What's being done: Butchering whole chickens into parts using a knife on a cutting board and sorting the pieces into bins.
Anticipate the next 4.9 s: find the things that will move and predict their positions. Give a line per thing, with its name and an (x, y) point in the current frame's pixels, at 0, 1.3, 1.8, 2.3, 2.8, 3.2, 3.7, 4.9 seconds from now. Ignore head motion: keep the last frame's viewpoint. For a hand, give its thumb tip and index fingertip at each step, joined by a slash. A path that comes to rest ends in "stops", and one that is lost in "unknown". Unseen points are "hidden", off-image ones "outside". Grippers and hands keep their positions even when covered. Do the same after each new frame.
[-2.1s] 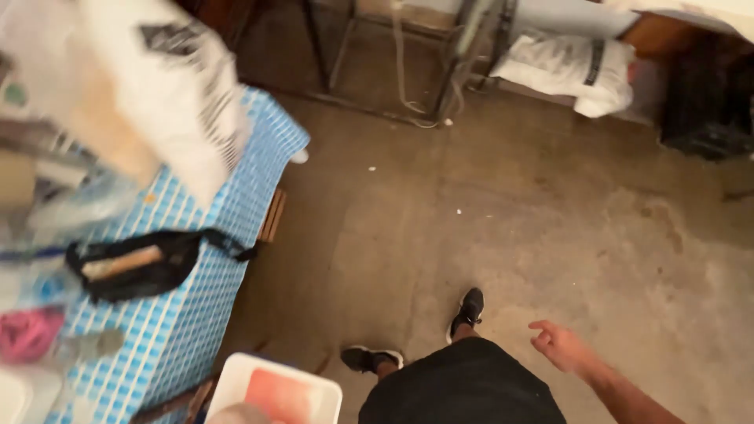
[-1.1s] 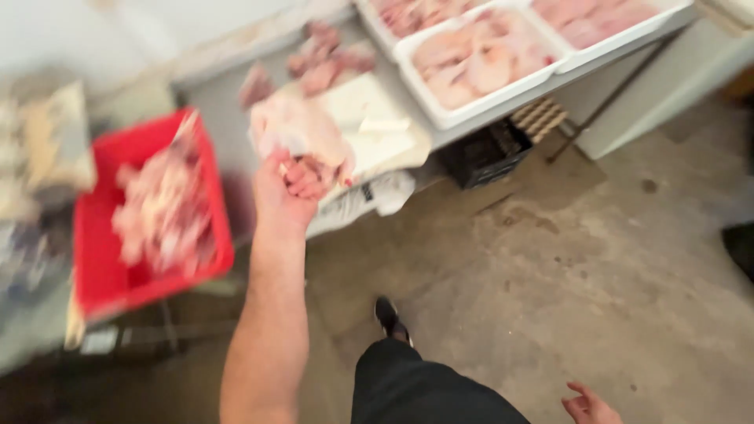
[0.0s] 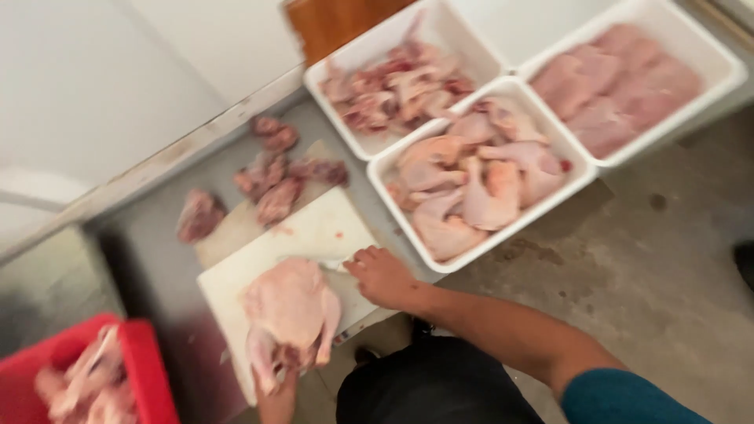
whole raw chicken: (290, 311) (272, 296) (279, 295) (289, 290) (282, 286) (283, 285) (276, 283) (263, 277)
plastic bag of giblets: hidden hidden hidden hidden hidden hidden (338, 288) (344, 248)
left hand: (293, 352)/(275, 345) (254, 332)/(252, 348) (310, 324)/(283, 268) (306, 321)/(288, 260) (316, 319)/(288, 262) (314, 303)/(289, 264) (295, 291)/(273, 255) (282, 278)/(262, 247)
right hand: (361, 287)/(346, 267) (327, 262)/(340, 255) (291, 346)/(315, 307) (292, 345)/(315, 298) (285, 341)/(311, 301) (293, 332)/(317, 300) (312, 313)/(325, 288) (333, 275)/(349, 272)

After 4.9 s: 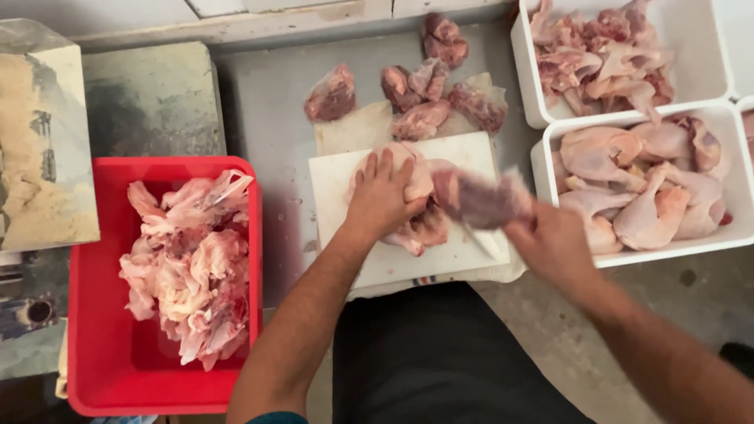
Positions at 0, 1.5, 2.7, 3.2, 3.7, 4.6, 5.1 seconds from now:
whole raw chicken: (404, 192) (391, 198) (402, 194) (396, 196) (391, 204) (376, 215) (382, 217)
white-handled knife: (481, 236) hidden (457, 208) (453, 214) (494, 198) (433, 234) (481, 225)
plastic bag of giblets: (477, 198) (419, 87) stops
left hand: (428, 202)/(410, 161) (393, 257)/(399, 250) (413, 185)/(398, 152) (405, 195)/(391, 154) (386, 208)/(392, 163) (376, 209)/(394, 177) (384, 215)/(392, 176)
right hand: (503, 226)/(519, 230) (485, 269)/(447, 245) (446, 217)/(440, 193) (440, 215)/(431, 196) (511, 226)/(506, 198) (454, 241)/(440, 227) (509, 231)/(499, 228)

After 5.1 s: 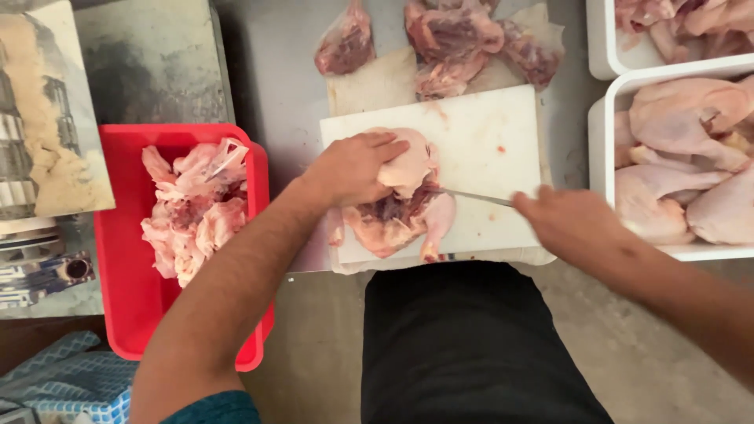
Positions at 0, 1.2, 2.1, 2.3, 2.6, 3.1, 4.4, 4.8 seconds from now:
whole raw chicken: (392, 191) (466, 166) (443, 191) (439, 191) (438, 188) (411, 201) (410, 175) (415, 171)
white-handled knife: (509, 204) (475, 220) (588, 224) (526, 164) (519, 155) (519, 155) (519, 155) (529, 163)
left hand: (394, 189)/(407, 143) (464, 168)/(442, 181) (469, 206)/(467, 207) (470, 198)/(468, 179) (458, 198)/(395, 162) (363, 201)/(356, 163) (396, 202)/(388, 205) (408, 190)/(393, 188)
right hand: (542, 215)/(531, 209) (478, 241)/(484, 238) (573, 248)/(592, 225) (532, 198)/(541, 167) (465, 193)/(480, 177) (439, 206)/(431, 191) (516, 192)/(528, 159) (545, 195)/(551, 159)

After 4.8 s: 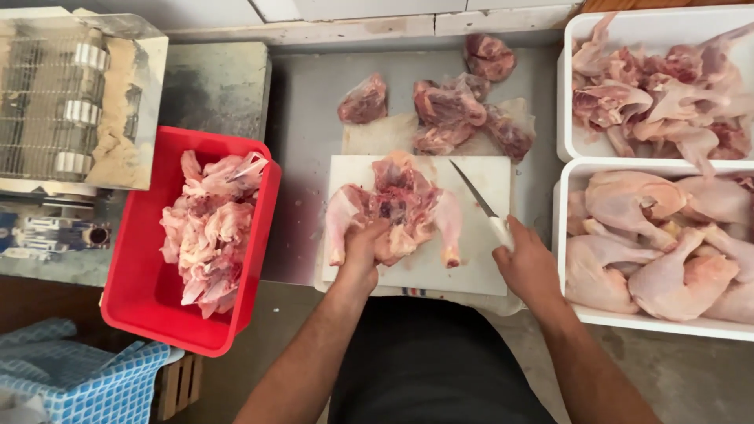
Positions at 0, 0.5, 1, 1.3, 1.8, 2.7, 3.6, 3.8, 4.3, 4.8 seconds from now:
whole raw chicken: (396, 207) (404, 218) (419, 220) (418, 222) (424, 221) (415, 216) (397, 211) (388, 217) (381, 219) (364, 207)
white-handled knife: (494, 219) (512, 232) (503, 249) (467, 229) (475, 251) (448, 241) (417, 239) (421, 271) (437, 255) (386, 250)
left hand: (388, 221)/(376, 219) (381, 223)/(377, 216) (394, 230)/(414, 182) (398, 230)/(416, 185) (433, 224)/(435, 170) (409, 204)/(431, 167) (395, 204)/(418, 168) (391, 207)/(414, 174) (378, 194)/(394, 171) (353, 176)/(367, 148)
right hand: (503, 247)/(511, 218) (532, 260)/(524, 224) (526, 274)/(509, 238) (490, 247)/(470, 219) (492, 261)/(471, 236) (462, 253)/(450, 229) (432, 269)/(425, 237) (436, 290)/(427, 257) (447, 271)/(449, 258) (387, 270)/(391, 239)

